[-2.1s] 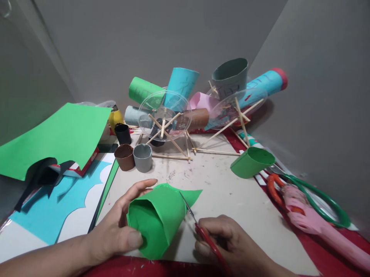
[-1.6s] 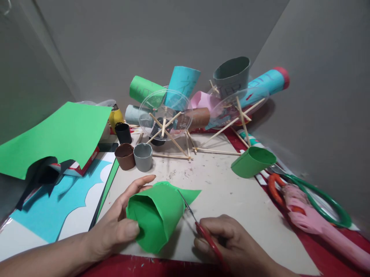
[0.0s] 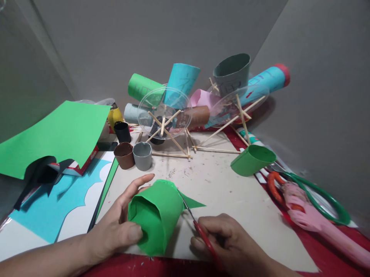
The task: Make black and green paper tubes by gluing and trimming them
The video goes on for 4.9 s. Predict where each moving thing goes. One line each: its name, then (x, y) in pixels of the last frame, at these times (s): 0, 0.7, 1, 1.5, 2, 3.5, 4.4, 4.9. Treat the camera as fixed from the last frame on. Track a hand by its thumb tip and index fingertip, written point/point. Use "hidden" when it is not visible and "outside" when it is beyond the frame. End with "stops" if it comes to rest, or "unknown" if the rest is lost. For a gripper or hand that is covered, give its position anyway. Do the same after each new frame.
green paper tube: (155, 217) (155, 220) (156, 222) (158, 218) (156, 220) (156, 224) (152, 223) (150, 223)
left hand: (137, 227)/(152, 177) (134, 229)/(155, 183) (135, 232)/(158, 184) (140, 244)/(155, 180) (140, 240)/(158, 185) (140, 239)/(159, 189) (132, 224)/(158, 186) (133, 222)/(158, 186)
right hand: (184, 241)/(217, 250) (185, 241)/(215, 253) (186, 239)/(217, 252) (185, 242)/(218, 251) (188, 241)/(216, 254) (186, 241)/(217, 252) (184, 250)/(219, 256) (185, 246)/(223, 257)

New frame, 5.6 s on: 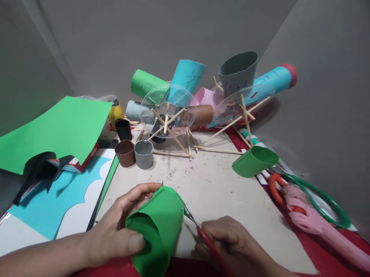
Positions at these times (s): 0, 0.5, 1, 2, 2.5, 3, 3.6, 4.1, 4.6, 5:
green paper tube: (156, 229) (159, 234) (157, 233) (155, 225) (154, 228) (154, 229) (154, 229) (153, 229) (144, 190) (154, 186)
small red-handled scissors: (201, 232) (200, 232) (199, 232) (199, 230) (199, 231) (199, 230) (198, 232) (199, 231) (203, 220) (208, 214)
left hand: (140, 243)/(161, 189) (142, 250)/(165, 191) (143, 242)/(164, 193) (145, 230)/(160, 188) (146, 235)/(162, 189) (145, 239)/(161, 190) (145, 236)/(157, 191) (143, 227)/(156, 184) (134, 174)/(149, 177) (141, 177)/(150, 178)
right hand: (187, 247)/(222, 258) (186, 247)/(221, 257) (187, 250)/(219, 258) (187, 244)/(219, 254) (185, 245)/(219, 253) (186, 246)/(220, 255) (187, 245)/(219, 254) (188, 241)/(220, 254) (192, 230)/(218, 246) (196, 225)/(218, 245)

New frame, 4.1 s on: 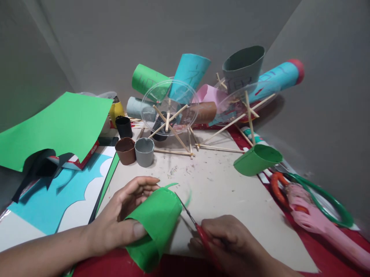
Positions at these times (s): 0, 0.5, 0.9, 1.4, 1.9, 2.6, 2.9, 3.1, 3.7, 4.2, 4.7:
green paper tube: (154, 227) (145, 187) (154, 183) (190, 194) (192, 198) (128, 189) (134, 176) (134, 187) (130, 196) stops
small red-handled scissors: (200, 229) (205, 218) (209, 212) (219, 211) (234, 221) (230, 240) (221, 244) (221, 243) (214, 238) (213, 245) (209, 244)
curved green paper offcut: hidden (165, 211) (165, 211) (165, 211) (165, 211) (165, 211) (165, 211) (165, 211) (165, 211) (170, 209) outside
left hand: (144, 225)/(157, 182) (135, 172)/(150, 174) (142, 175)/(151, 175) (151, 198)/(147, 173) (189, 218)/(192, 166) (131, 214)/(125, 178) (134, 201)/(129, 172) (139, 206)/(138, 180) (155, 246)/(154, 244) (164, 224)/(162, 227) unknown
right hand: (189, 240)/(221, 253) (193, 229)/(220, 244) (198, 224)/(220, 243) (207, 219)/(218, 239) (222, 231)/(224, 243) (216, 258)/(233, 266) (210, 266)/(229, 268) (206, 264)/(228, 265) (200, 256)/(222, 261) (200, 269)/(224, 272) (200, 266)/(224, 273)

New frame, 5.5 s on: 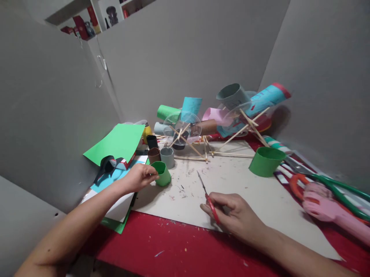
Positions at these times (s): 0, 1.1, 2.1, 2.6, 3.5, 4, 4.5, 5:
green paper tube: (161, 174) (193, 192) (192, 193) (192, 198) (170, 201) (169, 205) stops
small red-handled scissors: (208, 199) (235, 172) (206, 212) (206, 208) (207, 203) (203, 213) (200, 215) (200, 215)
left hand: (160, 177)/(157, 183) (186, 205)/(190, 204) (180, 183)/(182, 178) (174, 180)/(185, 181) (171, 178)/(185, 186) (172, 179)/(184, 191) (173, 182)/(184, 194) (173, 184)/(183, 196)
right hand: (201, 204)/(221, 217) (223, 173)/(213, 167) (205, 233)/(196, 200) unknown

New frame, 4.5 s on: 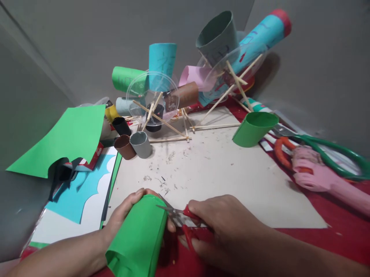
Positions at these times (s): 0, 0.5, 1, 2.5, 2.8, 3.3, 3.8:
green paper tube: (138, 236) (138, 237) (138, 237) (142, 237) (142, 238) (142, 240) (143, 241)
left hand: (145, 189)/(160, 207) (146, 190)/(159, 206) (145, 191)/(159, 204) (149, 191)/(165, 208) (148, 193)/(164, 208) (151, 194)/(165, 210) (152, 192)/(166, 211)
right hand: (199, 236)/(193, 232) (201, 235)/(200, 238) (201, 239)/(204, 243) (198, 229)/(203, 238) (201, 231)/(205, 241) (200, 230)/(204, 239) (199, 228)/(206, 241)

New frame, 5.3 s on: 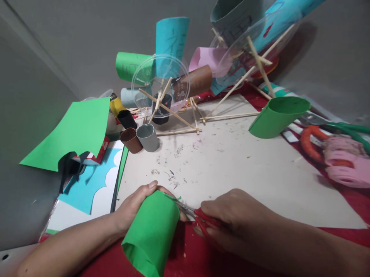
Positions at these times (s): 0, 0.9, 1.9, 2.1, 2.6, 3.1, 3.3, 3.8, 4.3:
green paper tube: (152, 233) (150, 226) (152, 231) (152, 231) (151, 230) (148, 227) (145, 226) (153, 223) (161, 206)
small red-handled scissors: (197, 215) (198, 212) (196, 214) (196, 214) (196, 214) (199, 204) (198, 205) (199, 209) (201, 207)
left hand: (156, 182)/(176, 203) (153, 178)/(172, 194) (156, 182)/(174, 204) (157, 181)/(175, 201) (157, 181)/(176, 201) (153, 177)/(177, 203) (151, 174)/(176, 204) (155, 175)/(180, 198) (150, 172)/(172, 178)
right hand: (209, 221)/(220, 237) (208, 221)/(221, 231) (208, 222)/(216, 235) (207, 222)/(217, 234) (209, 221)/(219, 234) (203, 217)/(222, 227) (197, 218)/(219, 229) (197, 224)/(218, 231) (199, 228)/(223, 231)

